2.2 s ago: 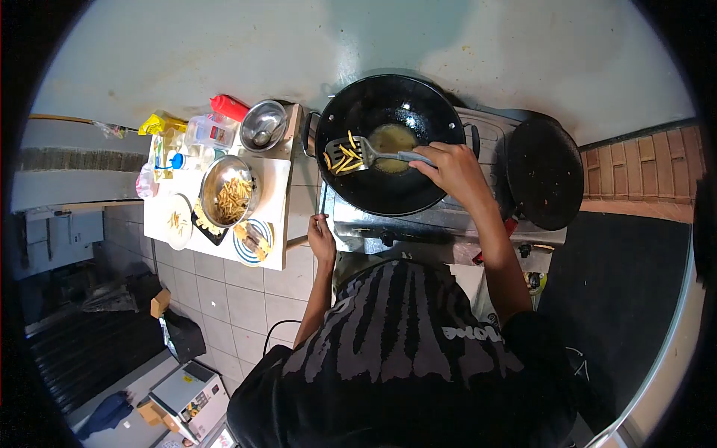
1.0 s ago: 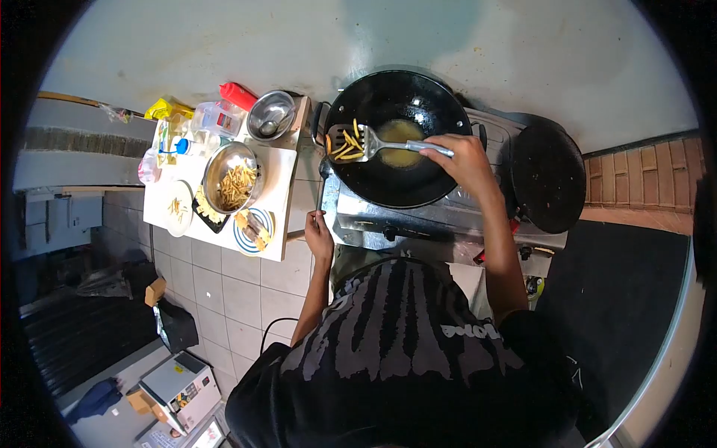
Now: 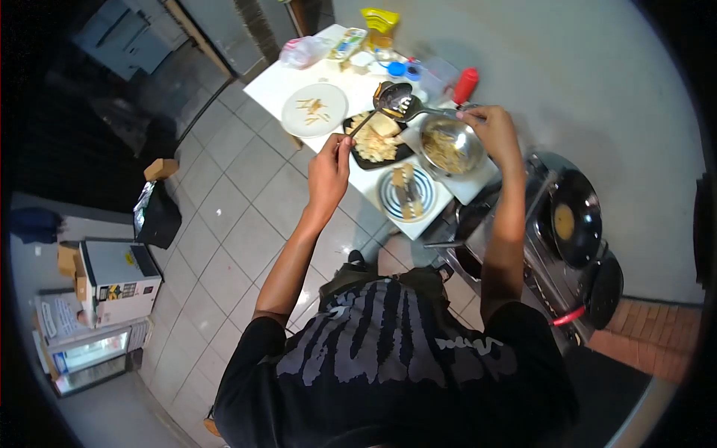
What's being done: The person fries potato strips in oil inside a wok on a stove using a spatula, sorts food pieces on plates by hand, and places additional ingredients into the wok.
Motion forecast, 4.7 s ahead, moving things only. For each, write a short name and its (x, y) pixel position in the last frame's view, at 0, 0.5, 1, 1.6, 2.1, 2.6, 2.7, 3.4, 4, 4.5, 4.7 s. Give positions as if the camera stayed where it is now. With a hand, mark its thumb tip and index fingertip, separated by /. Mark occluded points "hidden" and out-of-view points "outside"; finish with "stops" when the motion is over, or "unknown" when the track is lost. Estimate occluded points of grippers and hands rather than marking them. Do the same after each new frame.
slotted metal spatula: (429, 110) (342, 108) (341, 113) (344, 114) (342, 114) (344, 112) (345, 108) (371, 156) (456, 167) (498, 181) (502, 176)
metal spoon: (371, 114) (312, 119) (308, 121) (309, 125) (302, 118) (295, 110) (289, 109) (318, 156) (396, 152) (424, 188) (421, 189)
bunch of golden fried potato strips: (392, 100) (323, 114) (324, 120) (324, 121) (316, 119) stops
left hand: (348, 136)/(350, 141) (301, 131)/(298, 134) (297, 131)/(294, 134) (297, 137)/(293, 140) (296, 130)/(291, 133) (289, 122)/(287, 127) (283, 122)/(282, 128) (306, 174)/(313, 181) (371, 167)/(376, 178) (393, 194)/(402, 185) (385, 192)/(394, 185)
right hand: (459, 112)/(467, 112) (352, 102)/(363, 103) (346, 107)/(359, 105) (350, 108)/(361, 104) (348, 108)/(358, 103) (349, 108)/(361, 105) (351, 106)/(363, 105) (392, 175)/(386, 186) (444, 201)/(435, 206) (486, 212)/(476, 220) (484, 208)/(477, 220)

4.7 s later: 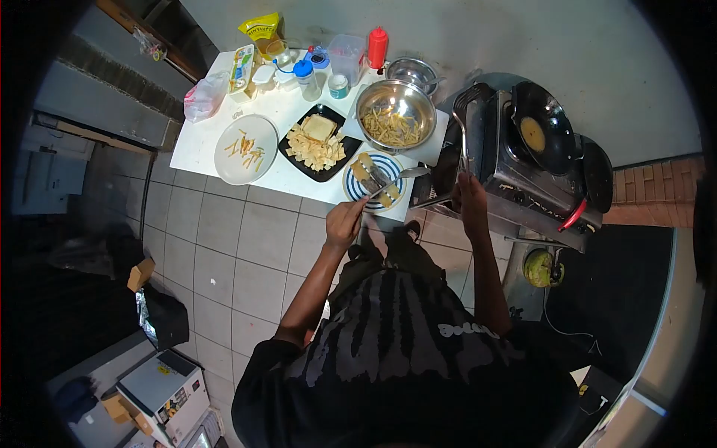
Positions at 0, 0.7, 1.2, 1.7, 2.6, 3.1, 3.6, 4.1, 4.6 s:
slotted metal spatula: (464, 132) (576, 171) (569, 201) (561, 184) (561, 190) stops
metal spoon: (392, 183) (471, 183) (468, 170) (473, 171) stops
small handful of pale potato strips: hidden hidden hidden hidden hidden hidden (392, 112) (415, 89) (563, 103)
left hand: (360, 202)/(365, 193) (452, 189)/(456, 190) (456, 182)/(458, 182) (467, 187)/(460, 187) (421, 200)/(416, 200) (398, 192)/(394, 189) (390, 191)/(388, 187) (416, 191)/(410, 190) (453, 207)/(446, 206)
right hand: (461, 171)/(459, 185) (561, 198)/(558, 205) (563, 220)/(558, 228) (559, 202)/(556, 207) (400, 119)/(401, 111) (388, 119)/(391, 114) (389, 117)/(393, 109) (416, 86)/(411, 82) (562, 97)/(558, 92)

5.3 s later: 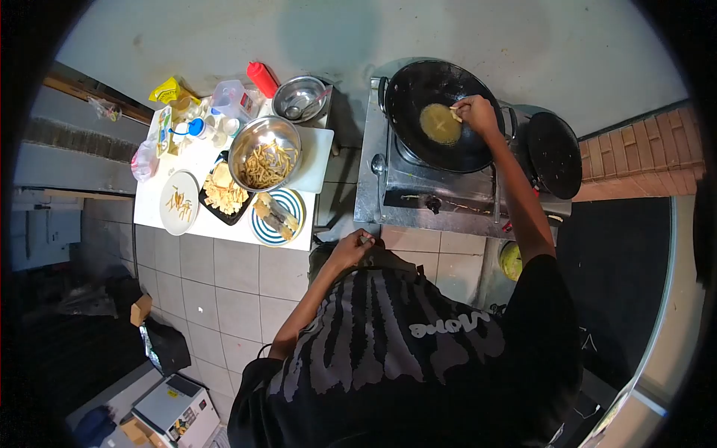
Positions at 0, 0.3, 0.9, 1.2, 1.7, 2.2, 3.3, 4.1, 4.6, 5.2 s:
small handful of pale potato strips: (455, 114) (453, 115) (435, 123) (435, 123) (435, 123) hidden hidden hidden hidden hidden
left hand: (372, 239)/(368, 239) (374, 240)/(370, 240) (334, 254)/(332, 255) (265, 263)/(268, 271) (178, 272)/(181, 271) (169, 239)/(172, 239) (152, 211)/(156, 212) (152, 222)/(156, 221) (151, 226)/(155, 225) (151, 228)/(154, 227)
right hand: (459, 107)/(455, 103) (462, 108)/(460, 104) (457, 104)/(461, 96) (253, 191)/(249, 194) (191, 244)/(189, 240) (186, 204)/(187, 200) (185, 192)/(186, 188) (189, 187)/(192, 180) (195, 182)/(202, 179) (196, 178)/(203, 179)

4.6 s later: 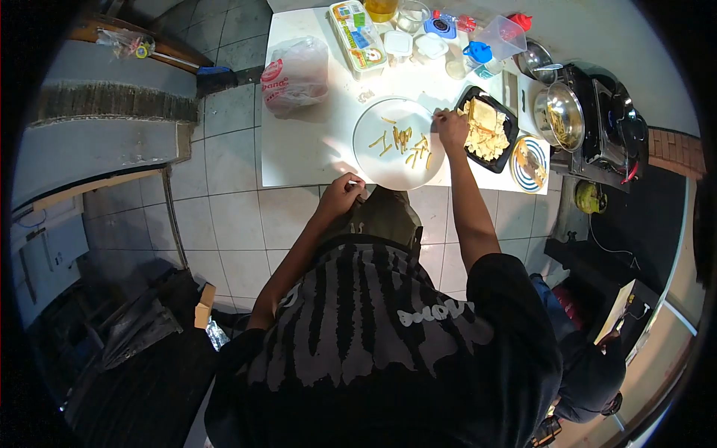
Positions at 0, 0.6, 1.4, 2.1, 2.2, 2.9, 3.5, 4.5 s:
left hand: (362, 182)/(360, 180) (363, 185)/(360, 183) (377, 169)/(374, 155) (392, 155)/(390, 145) (392, 152)/(390, 141) (392, 135)/(392, 127) (379, 149)/(377, 141) (453, 236)/(443, 203)
right hand: (431, 116)/(439, 113) (443, 112)/(447, 114) (421, 160)/(427, 146) (417, 146)/(421, 130) (415, 147)/(417, 131) (416, 131)/(411, 116) (418, 147)/(414, 127) (458, 199)/(436, 188)

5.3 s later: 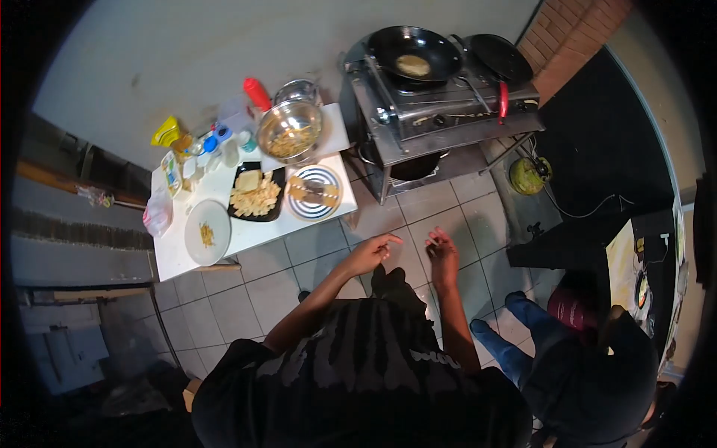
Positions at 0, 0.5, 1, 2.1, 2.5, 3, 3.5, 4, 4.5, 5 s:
slotted metal spatula: (470, 86) (470, 86) (470, 86) (472, 81) (481, 77) (510, 74) (449, 39) (433, 45) stops
left hand: (379, 253)/(399, 241) (420, 215)/(433, 207) (425, 181)/(430, 176) (469, 158)/(470, 159) (467, 152)/(458, 161) (437, 153)/(427, 165) (411, 175)/(408, 182) (406, 173)/(403, 179) stops
right hand: (440, 239)/(438, 225) (500, 188)/(498, 179) (489, 118)/(486, 113) (480, 93)/(479, 97) (489, 93)/(488, 98) (510, 92)/(506, 97) (470, 42)/(474, 43) (440, 43)/(446, 38) stops

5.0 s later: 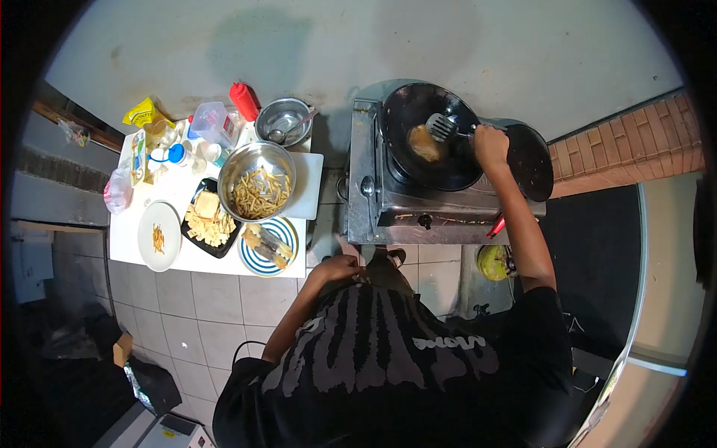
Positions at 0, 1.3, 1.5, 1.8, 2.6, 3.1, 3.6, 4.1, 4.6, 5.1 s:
slotted metal spatula: (462, 133) (443, 164) (445, 167) (452, 175) (459, 173) (461, 161) (229, 241) (156, 229) (154, 223) (152, 230)
left hand: (362, 268)/(359, 268) (365, 261)/(361, 262) (365, 261)/(361, 260) (368, 261)/(363, 261) (375, 264)/(368, 266) (397, 275)/(396, 277) (263, 322)/(266, 318) (158, 299)/(155, 292) (149, 270)/(148, 264) (161, 278)/(165, 282)
right hand: (474, 134)/(481, 133) (462, 177)/(468, 170) (464, 188)/(470, 176) (472, 198)/(476, 183) (483, 178)/(487, 173) (497, 165)/(500, 161) (259, 240)/(270, 223) (170, 233)/(174, 224) (169, 229)/(173, 226) (170, 238)/(171, 248)

